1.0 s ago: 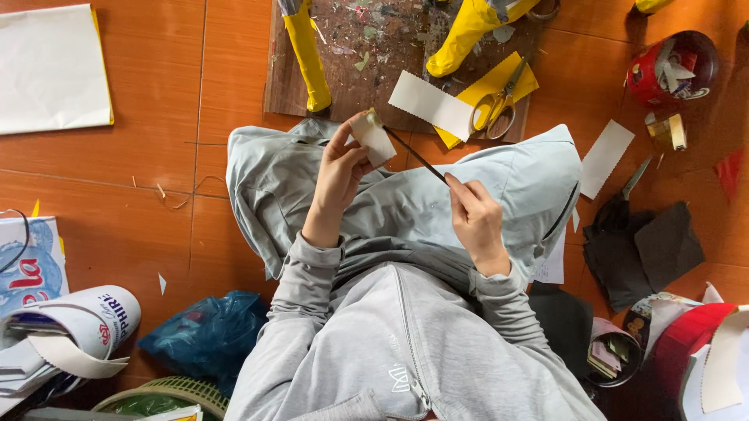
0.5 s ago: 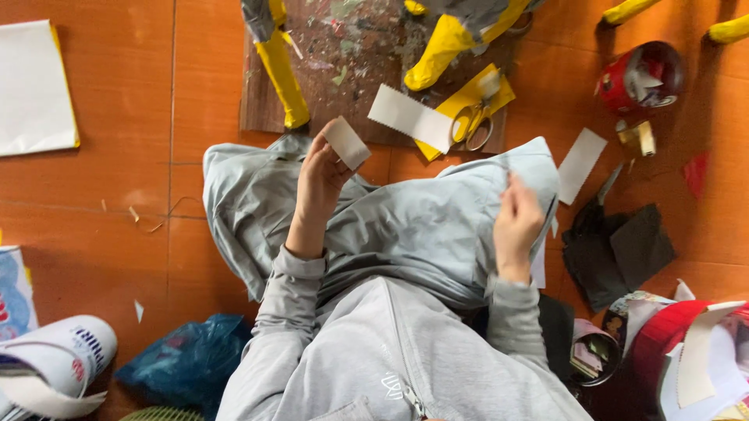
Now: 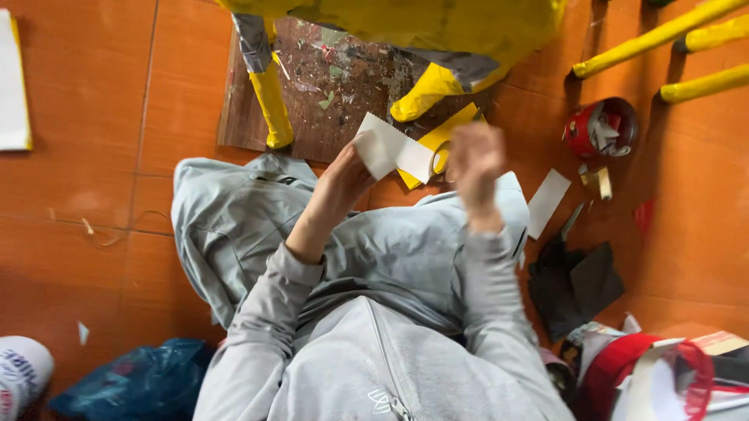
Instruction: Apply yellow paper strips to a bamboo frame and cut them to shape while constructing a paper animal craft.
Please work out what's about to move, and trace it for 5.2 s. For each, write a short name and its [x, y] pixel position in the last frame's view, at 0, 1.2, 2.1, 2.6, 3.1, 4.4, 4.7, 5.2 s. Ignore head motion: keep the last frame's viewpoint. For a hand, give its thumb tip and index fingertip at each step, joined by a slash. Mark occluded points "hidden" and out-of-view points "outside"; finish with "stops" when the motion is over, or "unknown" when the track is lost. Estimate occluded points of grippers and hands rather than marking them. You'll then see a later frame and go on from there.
small yellow paper strip with white back: [374, 153] [441, 115] [442, 95] [440, 93] [426, 110] stops
left hand: [352, 149]/[372, 136] [434, 128]/[428, 96] [433, 110]/[422, 73] [429, 117]/[428, 79] [410, 118]/[415, 87] [401, 96]/[419, 90] [403, 97]/[417, 91] [409, 120]/[409, 97]
right hand: [462, 143]/[465, 128] [442, 127]/[450, 131] [440, 110]/[445, 110] [439, 106]/[442, 104] [440, 120]/[464, 102] [422, 111]/[438, 97] [421, 115]/[438, 99] [440, 115]/[443, 98]

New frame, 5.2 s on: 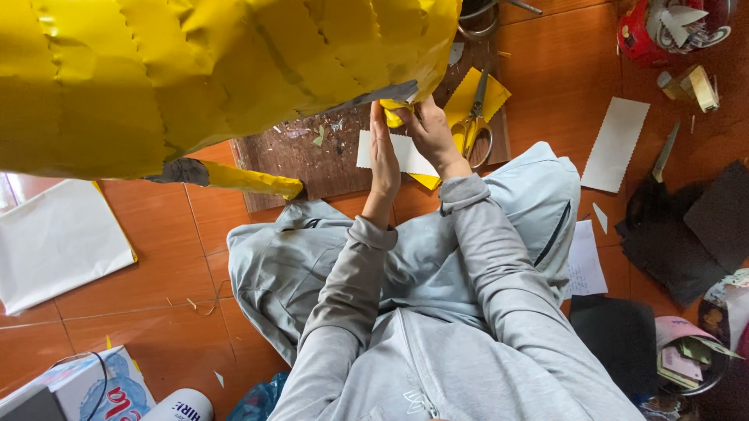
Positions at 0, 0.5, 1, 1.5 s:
large yellow paper animal figure: [222, 68] [222, 68] [251, 76] [291, 63]
left hand: [375, 122]/[376, 97] [360, 90]/[369, 71] [305, 191]/[278, 187] [308, 170]/[281, 155]
right hand: [399, 106]/[404, 86] [415, 97]/[410, 66] [402, 128]/[416, 96] [413, 126]/[431, 85]

